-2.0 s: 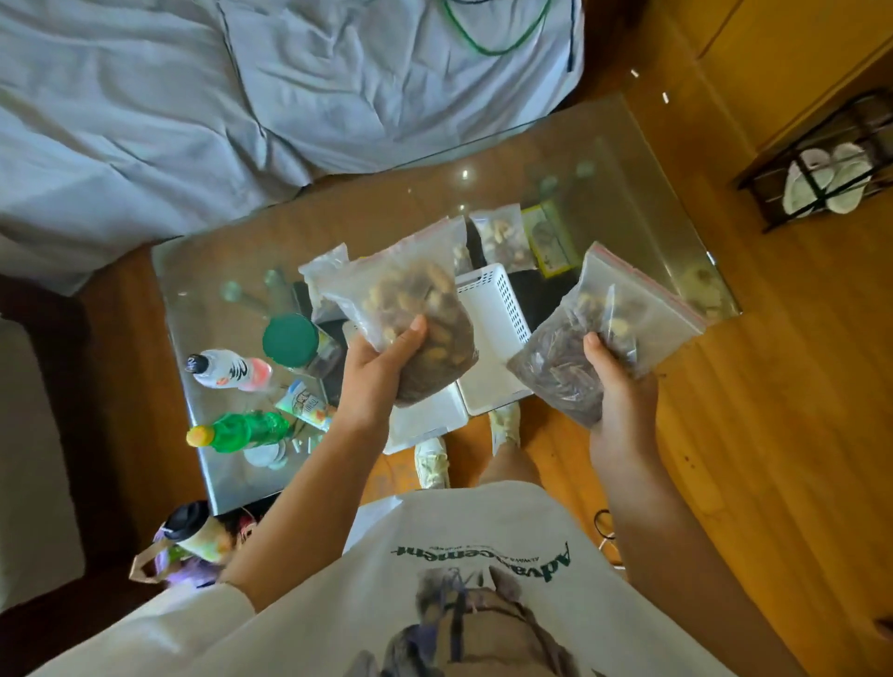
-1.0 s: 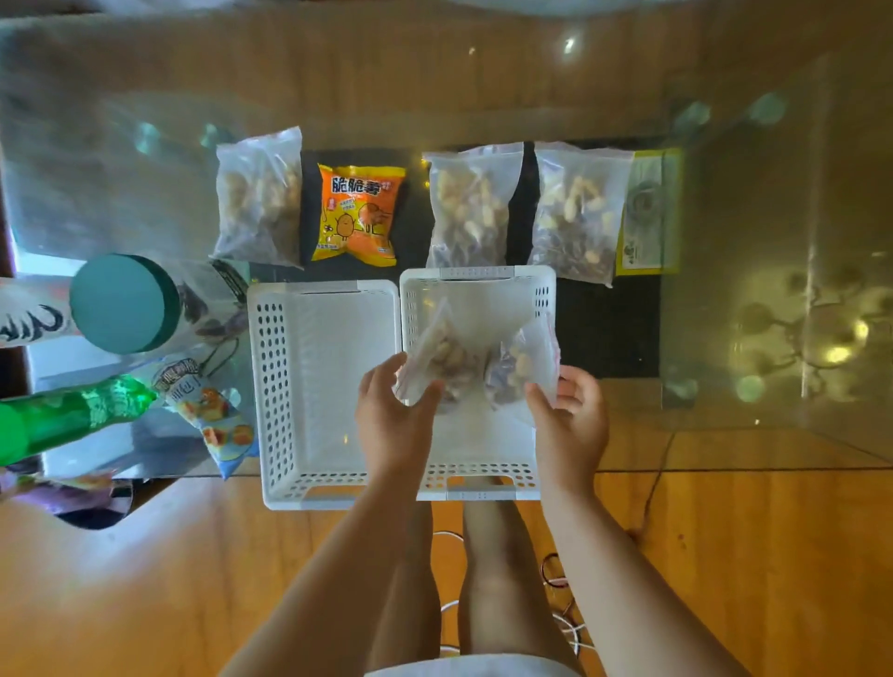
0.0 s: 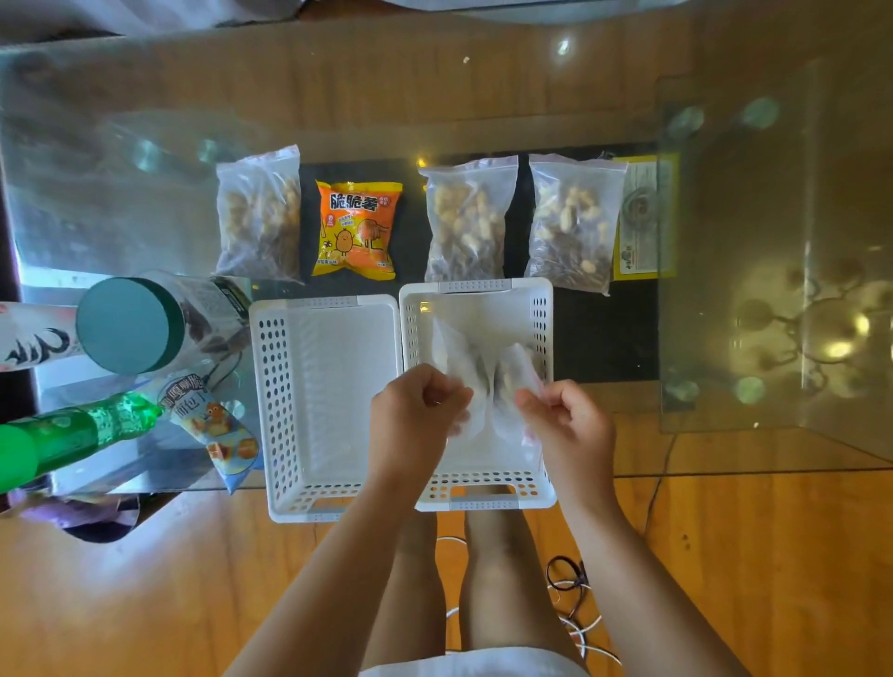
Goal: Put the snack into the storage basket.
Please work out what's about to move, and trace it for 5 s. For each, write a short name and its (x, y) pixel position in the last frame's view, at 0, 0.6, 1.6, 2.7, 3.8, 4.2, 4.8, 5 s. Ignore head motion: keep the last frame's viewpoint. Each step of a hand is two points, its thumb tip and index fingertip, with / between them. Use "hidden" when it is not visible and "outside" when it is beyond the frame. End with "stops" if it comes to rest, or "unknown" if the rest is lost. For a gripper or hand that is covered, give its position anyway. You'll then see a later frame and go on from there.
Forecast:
clear zip bag of peanuts: (460, 368) (456, 369) (471, 310) (461, 309) (463, 286) stops
clear zip bag of nuts with red seal: (518, 388) (511, 366) (438, 372) (459, 379) (461, 354) (450, 360) stops
clear zip bag of peanuts and seeds: (469, 221) (469, 221) (469, 221) (469, 221) (469, 221) (469, 221) (481, 211) (501, 218)
clear zip bag of peanuts and seeds: (575, 223) (575, 223) (575, 223) (575, 223) (575, 223) (575, 223) (577, 238) (585, 258)
left hand: (459, 394)/(455, 402) (456, 395)/(443, 380) (444, 306)/(449, 264) (419, 290)/(423, 275) (444, 318)/(476, 312) (451, 180)/(466, 145) (455, 153)/(458, 170) (480, 163)/(479, 178)
right hand: (514, 390)/(527, 407) (515, 391)/(523, 384) (454, 368)/(443, 357) (543, 425)/(549, 383) (558, 311)/(553, 299) (567, 180)/(561, 152) (592, 187)/(590, 184) (591, 238)/(598, 227)

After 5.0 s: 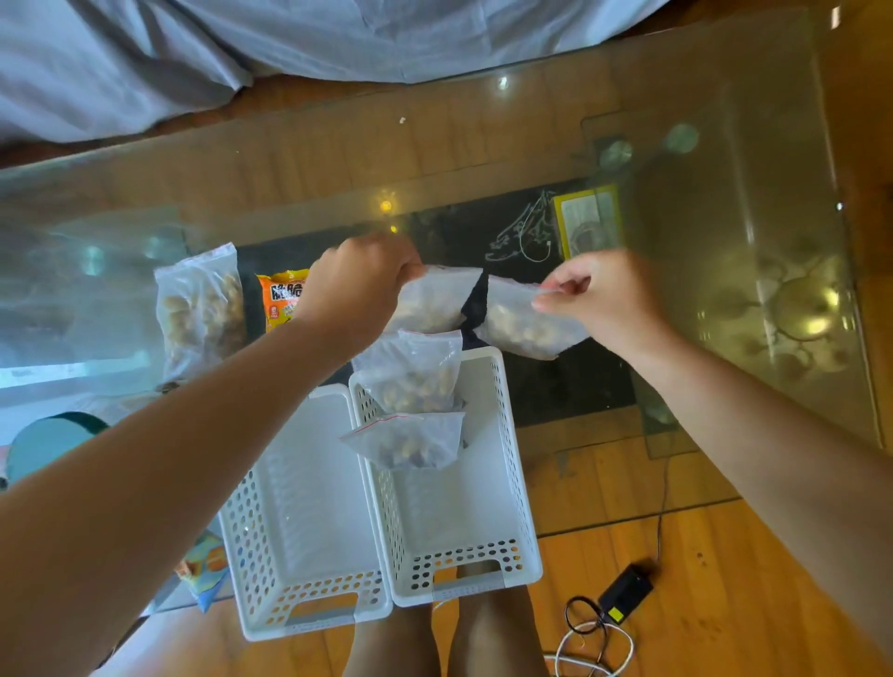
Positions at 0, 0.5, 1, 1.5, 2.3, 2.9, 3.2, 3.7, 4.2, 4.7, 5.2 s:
clear zip bag of peanuts and seeds: (434, 299) (433, 297) (434, 271) (455, 479) (443, 563) (445, 552) (426, 532) (441, 531) stops
clear zip bag of peanuts and seeds: (527, 320) (549, 315) (582, 312) (588, 474) (415, 578) (405, 519) (388, 494) stops
left hand: (403, 251)/(408, 262) (397, 300)/(399, 285) (400, 264)/(410, 249) (385, 510)/(407, 483) (420, 592)/(440, 579) (407, 557)/(421, 542) (394, 504)/(410, 489) (270, 541)/(248, 491) (255, 559)/(226, 515) (93, 464)/(45, 400) (144, 447)/(112, 384)
right hand: (528, 303)/(533, 290) (564, 313)/(561, 316) (590, 310)/(587, 313) (618, 462)/(618, 464) (440, 580)/(443, 607) (417, 504)/(410, 496) (439, 574)/(427, 564) (410, 518)/(405, 462) (388, 415)/(382, 362) (278, 371)/(286, 341) (171, 295)/(176, 259)

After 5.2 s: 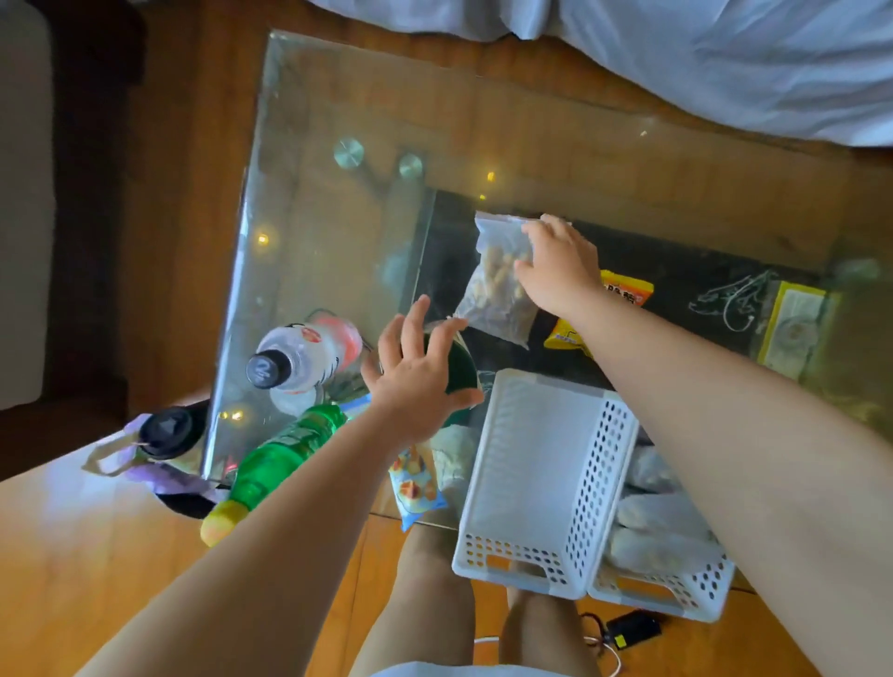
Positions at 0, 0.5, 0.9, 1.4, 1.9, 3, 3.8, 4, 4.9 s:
clear zip bag of peanuts and seeds: (498, 279) (501, 281) (501, 294) (702, 408) outside outside (844, 612) (822, 596) (770, 612)
left hand: (480, 389)/(463, 320) (480, 390)/(464, 326) (479, 391)/(464, 325) (485, 395)/(479, 324) (758, 571)/(785, 519) (688, 557)/(714, 517) (665, 552)/(705, 518) (670, 552)/(700, 520) (665, 555)/(710, 511)
right hand: (518, 254)/(525, 219) (517, 241)/(526, 214) (514, 271)/(526, 282) (689, 427)/(694, 425) outside (873, 632)/(855, 609) (782, 558)/(782, 567) (756, 546)/(756, 545) (722, 560)/(747, 512)

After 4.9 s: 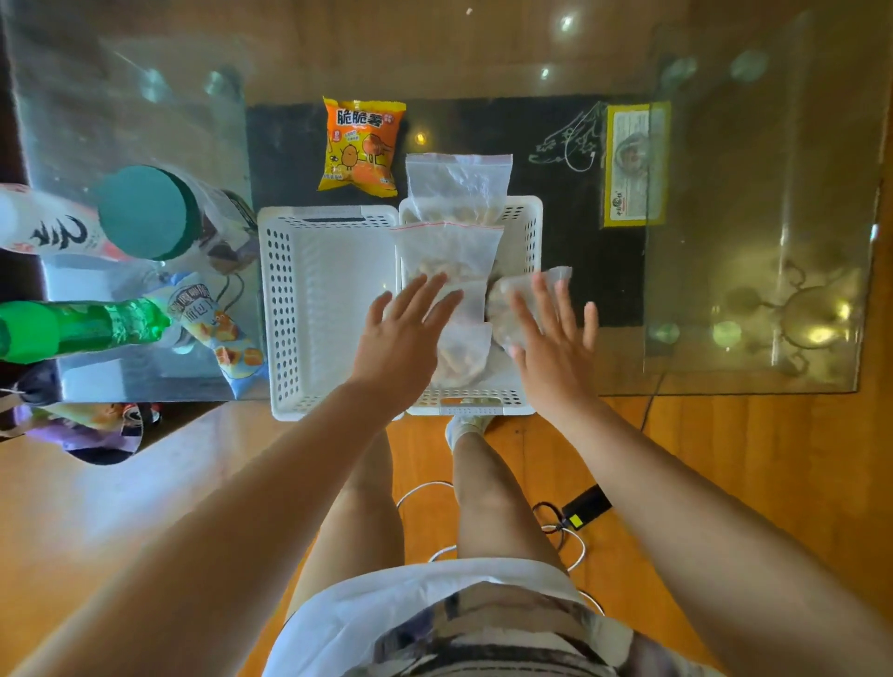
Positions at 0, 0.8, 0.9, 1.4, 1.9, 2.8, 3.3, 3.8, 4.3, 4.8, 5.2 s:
orange snack packet: (361, 145) (361, 145) (361, 145) (364, 138) (316, 109) (339, 310) (355, 308) (350, 306) (355, 309) (315, 317) (315, 317)
blue and white bread packet: (211, 325) (211, 325) (198, 322) (223, 332) (215, 358) (292, 290) (314, 292) (297, 293) (301, 299) (233, 312) (233, 312)
left hand: (427, 334)/(455, 279) (219, 350)/(202, 339) (216, 347)/(199, 335) (235, 327)/(210, 336) (234, 361)/(214, 362) (309, 319)/(277, 313) (316, 324)/(289, 291) (301, 360)/(313, 316) (313, 377)/(322, 324) (54, 292)/(67, 250) outside
right hand: (512, 342)/(513, 284) (351, 221)/(339, 190) (331, 193)/(327, 160) (350, 154)/(405, 126) (304, 120)/(347, 108) (331, 326)/(333, 278) (355, 331)/(362, 281) (355, 354)/(345, 309) (349, 360)/(342, 314) (268, 291)/(270, 259) (144, 245)/(136, 192)

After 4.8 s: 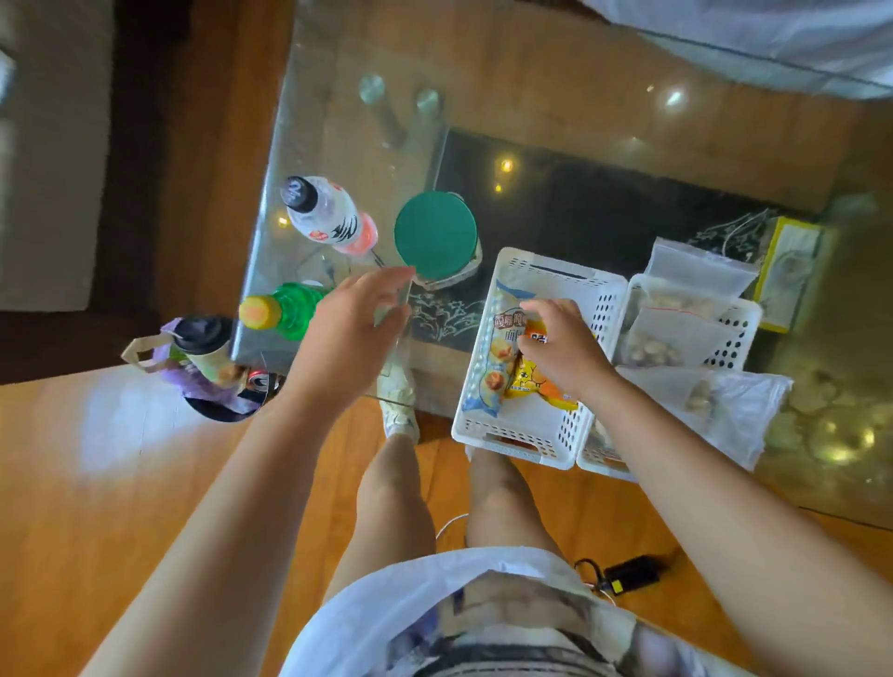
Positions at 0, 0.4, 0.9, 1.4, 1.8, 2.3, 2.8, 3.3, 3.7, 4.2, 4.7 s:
clear jar with green lid: (438, 239) (438, 239) (424, 237) (398, 328) (406, 339) (409, 357) stops
green bottle with yellow cap: (286, 310) (286, 310) (301, 308) (293, 309) (340, 295) (416, 282) (448, 292) (459, 295) (459, 296) (465, 300) (466, 301)
white and pink bottle with black cap: (328, 214) (328, 214) (328, 214) (328, 214) (328, 214) (328, 214) (328, 214) (328, 218) (378, 266) (404, 287) (400, 285)
left hand: (398, 304)/(412, 267) (274, 283)/(286, 242) (302, 311)/(301, 276) (281, 309)/(293, 272) (331, 289)/(333, 272) (429, 273)/(410, 263) (406, 221)/(408, 200) (326, 189)/(329, 175) (388, 254)/(389, 230) (422, 274)/(420, 251) (410, 366)/(406, 343)
right hand: (521, 333)/(519, 301) (445, 270)/(449, 221) (401, 266)/(428, 190) (407, 374)/(387, 289) (409, 388)/(399, 311) (395, 398)/(424, 329) (426, 307)/(444, 268) (452, 310)/(465, 274) (451, 314)/(461, 273) (459, 322)/(459, 277) (447, 317)/(457, 275)

